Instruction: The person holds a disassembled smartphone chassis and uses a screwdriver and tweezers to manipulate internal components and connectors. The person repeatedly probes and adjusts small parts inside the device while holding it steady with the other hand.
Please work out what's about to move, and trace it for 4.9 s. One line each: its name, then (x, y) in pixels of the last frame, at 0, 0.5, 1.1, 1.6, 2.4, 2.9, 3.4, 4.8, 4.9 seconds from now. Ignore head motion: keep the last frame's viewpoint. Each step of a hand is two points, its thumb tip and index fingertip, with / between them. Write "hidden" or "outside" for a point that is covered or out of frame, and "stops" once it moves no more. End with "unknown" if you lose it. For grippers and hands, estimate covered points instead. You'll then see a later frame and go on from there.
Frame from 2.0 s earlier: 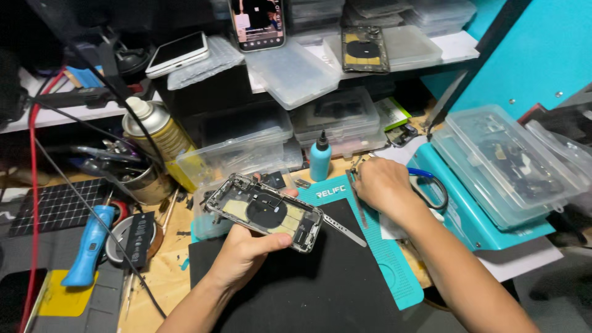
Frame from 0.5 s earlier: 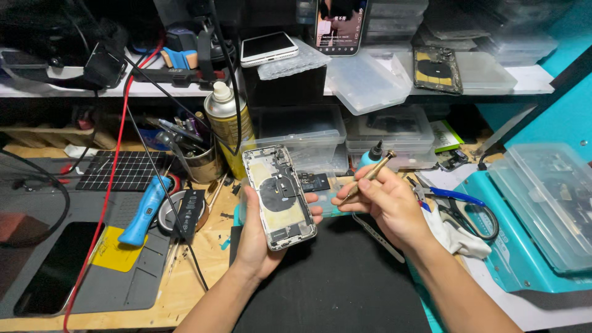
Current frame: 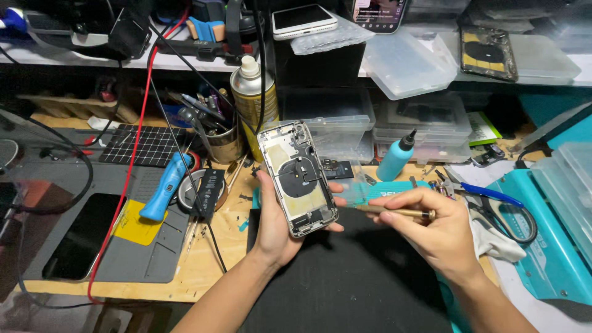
open smartphone chassis: (298, 179) (300, 180) (301, 177) (300, 182) (305, 192) (298, 190) (288, 188) stops
slim brass screwdriver: (393, 212) (375, 233) (368, 229) (362, 230) (344, 227) (343, 221) (359, 217) (353, 197) (354, 197)
left hand: (256, 172)/(321, 167) (260, 171)/(327, 171) (261, 169)/(326, 169) (265, 181)/(326, 181) (309, 205)/(335, 195) (289, 193)/(328, 173) (266, 184)/(321, 165) (249, 175)/(319, 166) (249, 175)/(319, 166)
right hand: (388, 219)/(389, 208) (373, 241)/(367, 226) (370, 235)/(366, 223) (360, 236)/(360, 227) (341, 232)/(347, 228) (343, 227)/(349, 226) (349, 216)/(355, 204) (340, 212)/(359, 162) (341, 212)/(359, 161)

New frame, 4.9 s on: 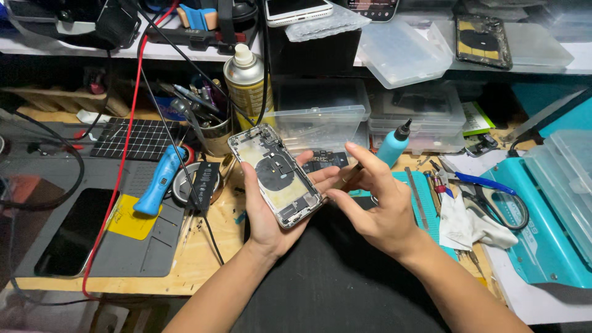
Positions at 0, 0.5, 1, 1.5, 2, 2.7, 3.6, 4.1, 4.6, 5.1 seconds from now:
slim brass screwdriver: (344, 181) (341, 181) (341, 180) (344, 178) (347, 179) (358, 171) (372, 144) (385, 149) (348, 199) (359, 191)
left hand: (240, 163)/(310, 153) (239, 162)/(305, 154) (239, 162)/(304, 152) (239, 163)/(304, 152) (243, 162)/(307, 150) (241, 158)/(301, 147) (281, 187)/(294, 141) (234, 167)/(300, 143) (233, 163)/(298, 143) (232, 162)/(298, 142)
right hand: (332, 197)/(349, 145) (332, 197)/(349, 147) (329, 197)/(349, 150) (330, 194)/(352, 146) (330, 196)/(354, 147) (346, 185)/(384, 130) (364, 151)/(365, 145) (367, 158)/(368, 150) (336, 213)/(353, 168) (349, 201)/(383, 154)

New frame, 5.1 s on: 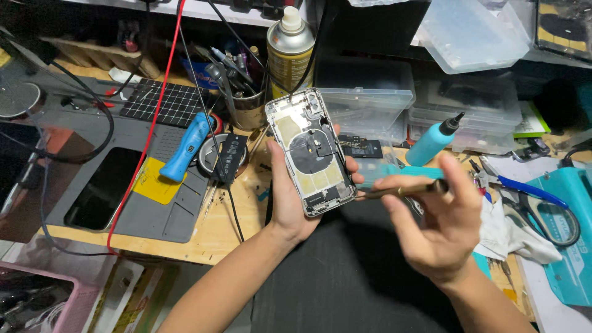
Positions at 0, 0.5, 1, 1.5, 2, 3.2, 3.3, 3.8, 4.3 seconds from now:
open smartphone chassis: (311, 153) (374, 181) (363, 181) (344, 167) (350, 171) (359, 175) (363, 176) (341, 153) (338, 154)
slim brass screwdriver: (405, 191) (519, 197) (460, 221) stops
gray screwdriver with red cap: (479, 191) (479, 191) (486, 189) (448, 179) (532, 160) (443, 184) (420, 187) (440, 158) (419, 203)
small white wipe: (492, 231) (492, 231) (492, 231) (446, 198) (506, 186) (533, 199) stops
left hand: (265, 142)/(336, 127) (395, 190)/(395, 154) (372, 175)/(388, 155) (353, 163)/(369, 136) (363, 170)/(379, 139) (368, 184)/(395, 149) (376, 187)/(404, 152) (315, 153)/(366, 127) (298, 142)/(364, 125)
right hand: (390, 199)/(444, 152) (430, 212)/(441, 188) (493, 202)/(511, 202) (469, 188)/(480, 175) (543, 158)/(555, 150) (439, 194)/(449, 172) (423, 198)/(423, 178) (433, 184)/(477, 124) (399, 215)/(472, 179)

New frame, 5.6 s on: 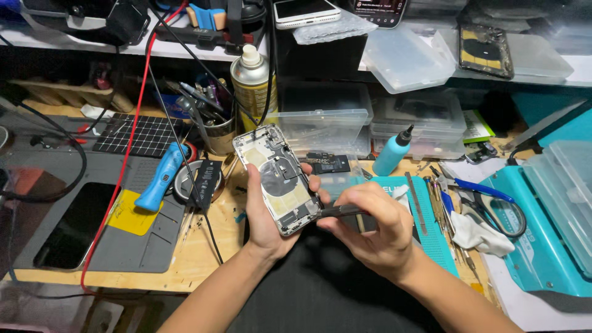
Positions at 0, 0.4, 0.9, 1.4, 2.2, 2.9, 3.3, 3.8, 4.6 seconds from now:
open smartphone chassis: (278, 179) (271, 180) (266, 182) stops
gray screwdriver with red cap: (346, 210) (344, 199) (351, 187) (354, 182) (357, 178) (358, 179) (354, 174) stops
left hand: (245, 164)/(307, 169) (238, 168)/(300, 169) (244, 178)/(294, 166) (265, 179)/(294, 163) (277, 186)/(294, 157) (277, 186)/(292, 156) (278, 185)/(290, 156) (277, 186)/(290, 155) (270, 185)/(290, 154)
right hand: (320, 223)/(351, 193) (326, 209)/(348, 173) (333, 201)/(362, 152) (334, 200)/(366, 145) (338, 197)/(370, 144) (341, 193)/(377, 144) (341, 193)/(379, 140) (331, 201)/(379, 145) (334, 195)/(382, 142)

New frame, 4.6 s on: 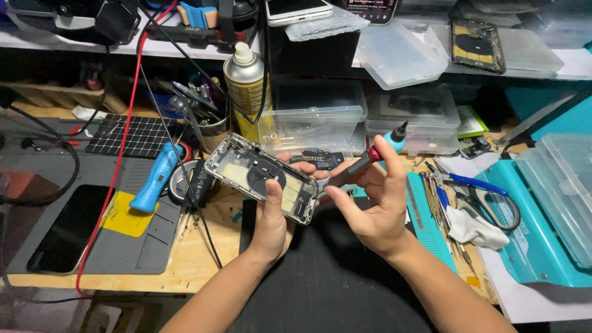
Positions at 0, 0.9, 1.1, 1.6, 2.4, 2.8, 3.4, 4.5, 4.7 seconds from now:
open smartphone chassis: (262, 179) (262, 178) (262, 178) (265, 174) (264, 172) (264, 175) (263, 172) (248, 184) (253, 178)
gray screwdriver with red cap: (352, 169) (352, 168) (350, 169) (350, 169) (368, 138) (376, 190) (349, 202) (341, 188) (350, 182)
left hand: (266, 183)/(286, 152) (266, 181)/(286, 153) (267, 182)/(287, 153) (258, 175)/(288, 149) (228, 171)/(296, 153) (231, 173)/(294, 148) (236, 177)/(288, 143) (256, 186)/(275, 160) (264, 178)/(279, 152)
right hand: (331, 191)/(378, 137) (330, 189)/(378, 135) (329, 190)/(374, 137) (332, 189)/(376, 136) (356, 152)/(358, 141) (350, 196)/(358, 174) (332, 215)/(369, 176) (331, 208)/(350, 159) (338, 198)/(363, 148)

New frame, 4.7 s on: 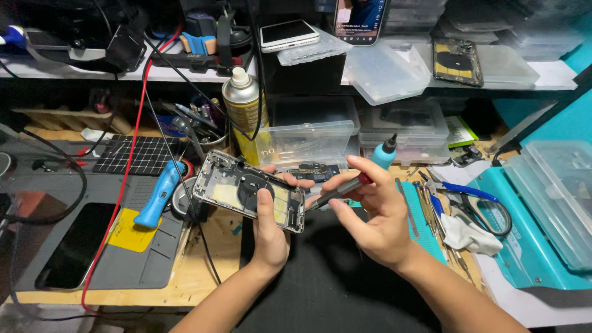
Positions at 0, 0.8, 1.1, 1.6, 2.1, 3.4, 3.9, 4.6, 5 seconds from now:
open smartphone chassis: (251, 191) (283, 176) (272, 179) (264, 181) (262, 183) stops
gray screwdriver with red cap: (340, 191) (353, 191) (343, 192) (342, 184) (338, 187) (340, 185) stops
left hand: (261, 190)/(275, 165) (274, 169)/(308, 155) (265, 171)/(298, 157) (258, 174)/(290, 158) (256, 175)/(287, 160) (254, 176)/(284, 159) stops
right hand: (330, 207)/(351, 159) (338, 209)/(357, 159) (332, 206)/(351, 159) (326, 201)/(353, 149) (321, 204)/(346, 151) (325, 204)/(347, 150) (323, 209)/(351, 150) (320, 209)/(348, 153) (324, 201)/(350, 145)

